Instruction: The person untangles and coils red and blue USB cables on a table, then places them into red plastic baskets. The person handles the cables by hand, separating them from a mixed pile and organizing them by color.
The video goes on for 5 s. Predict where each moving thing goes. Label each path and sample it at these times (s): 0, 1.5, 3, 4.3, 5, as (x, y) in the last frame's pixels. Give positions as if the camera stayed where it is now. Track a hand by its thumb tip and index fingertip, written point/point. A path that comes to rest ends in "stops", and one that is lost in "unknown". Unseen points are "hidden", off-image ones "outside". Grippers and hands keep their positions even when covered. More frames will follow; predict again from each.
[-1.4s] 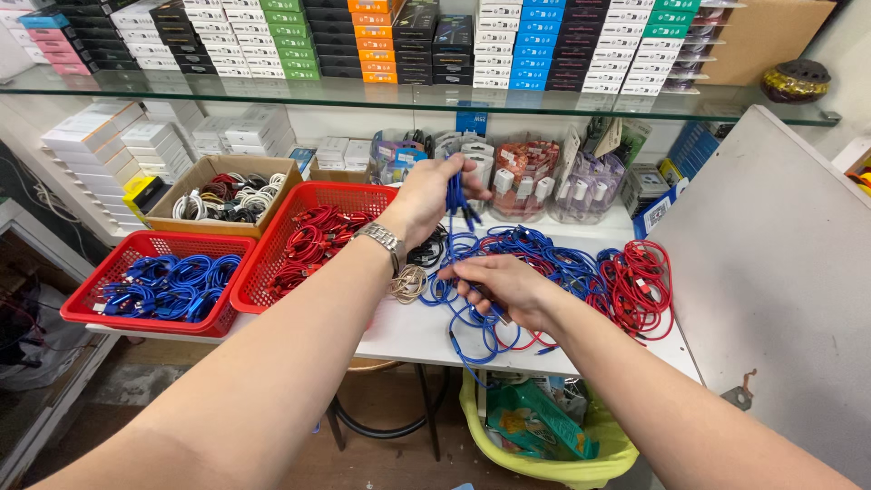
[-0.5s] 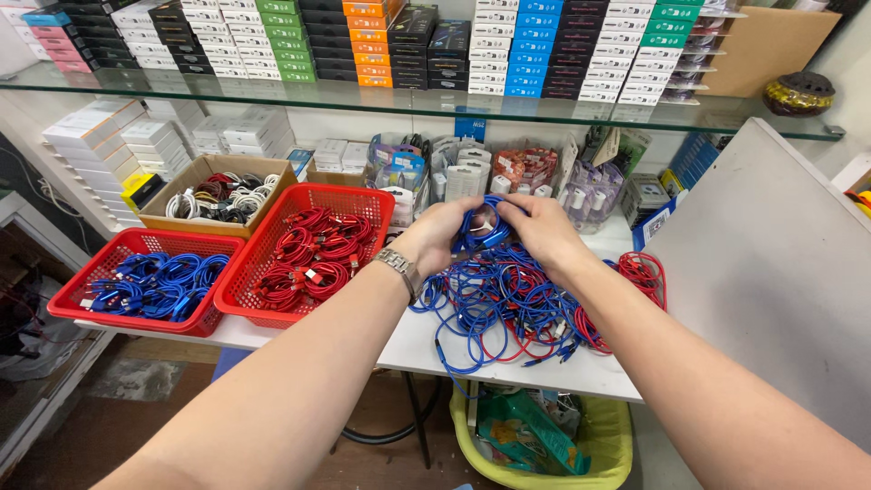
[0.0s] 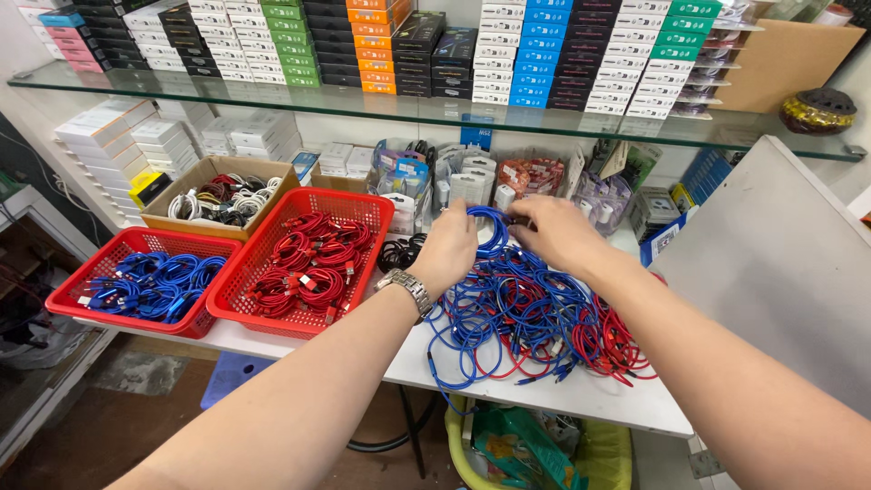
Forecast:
blue USB cable: (487, 230) (454, 217) (134, 244) (141, 261) (141, 261)
left hand: (470, 218)/(470, 211) (444, 203)/(441, 195) (115, 251)/(111, 244) (164, 208)/(166, 208) (345, 210)/(343, 210)
right hand: (514, 233)/(511, 215) (468, 211)/(456, 208) (156, 237)/(160, 222) (166, 207)/(172, 203) (349, 212)/(352, 208)

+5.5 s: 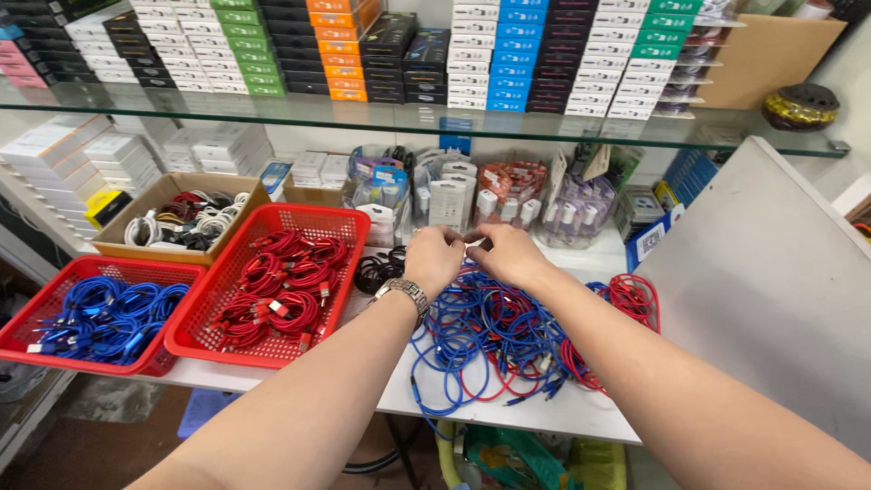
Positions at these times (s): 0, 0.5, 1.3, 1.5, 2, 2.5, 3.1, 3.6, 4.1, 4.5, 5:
blue USB cable: hidden (503, 260) (545, 204) (523, 235) (538, 221) (514, 228) (607, 209) (499, 232) (516, 208) (517, 216) (505, 199)
left hand: (459, 241)/(457, 242) (489, 256)/(485, 251) (522, 172)/(554, 209) (534, 202)/(540, 210) (486, 197)/(494, 199) (507, 203)/(518, 213) (468, 240)/(456, 240) (505, 208)/(518, 220) (470, 197)/(461, 213) (470, 185)/(471, 197) (543, 232)/(527, 217)
right hand: (469, 252)/(469, 241) (534, 306)/(554, 284) (565, 223)/(551, 226) (568, 232)/(559, 244) (641, 227)/(627, 238) (523, 257)/(529, 244) (617, 174)/(602, 176) (516, 211)/(495, 213) (545, 209)/(529, 225) (555, 236)/(548, 254) (551, 207)/(539, 207)

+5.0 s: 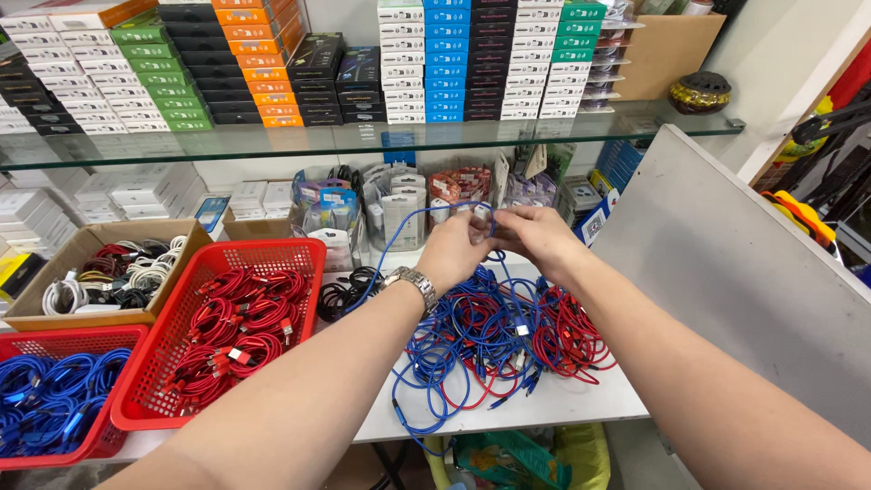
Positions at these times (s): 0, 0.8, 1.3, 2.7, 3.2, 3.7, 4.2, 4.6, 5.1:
blue USB cable: (456, 212) (436, 240) (486, 222) (504, 232) (515, 247) (541, 279) (532, 231) (473, 229) (509, 224)
left hand: (496, 240)/(479, 227) (378, 215)/(389, 219) (416, 221)/(427, 222) (443, 208)/(455, 209) (491, 210)/(501, 220) (538, 250)/(547, 266) (476, 219)/(478, 220) (487, 233)/(504, 246) (519, 271)/(511, 291)
right hand: (500, 215)/(489, 216) (548, 255)/(550, 278) (600, 257)/(576, 267) (607, 264)/(596, 277) (518, 270)/(507, 279) (550, 232)/(532, 260) (566, 232)/(550, 251) (545, 259)/(536, 271) (508, 226)/(500, 236)

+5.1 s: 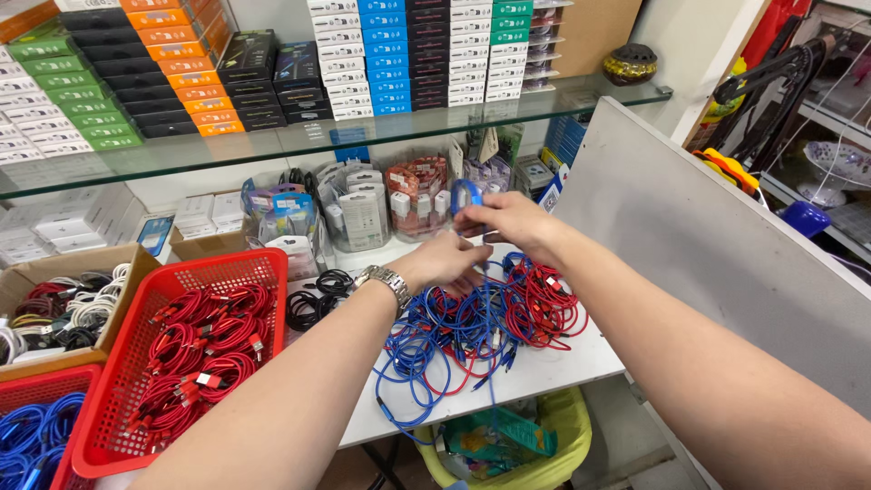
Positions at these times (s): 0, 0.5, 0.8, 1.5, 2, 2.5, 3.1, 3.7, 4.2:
blue USB cable: (467, 207) (477, 201) (456, 189) (424, 218) (475, 225) (451, 218) (496, 226) (483, 263) (462, 203)
left hand: (482, 252)/(477, 273) (462, 220)/(469, 236) (421, 143)/(440, 149) (423, 163)/(437, 171) (467, 222)/(481, 242) (457, 180)/(473, 186) (479, 181)/(498, 185) (481, 235)/(482, 262) (480, 195)/(471, 202)
right hand: (467, 209)/(460, 220) (500, 201)/(500, 207) (485, 231)/(469, 233) (436, 330)/(429, 342) (514, 196)/(507, 207) (458, 273)/(433, 291) (520, 238)/(517, 253) (523, 246)/(515, 259) (480, 278)/(461, 285)

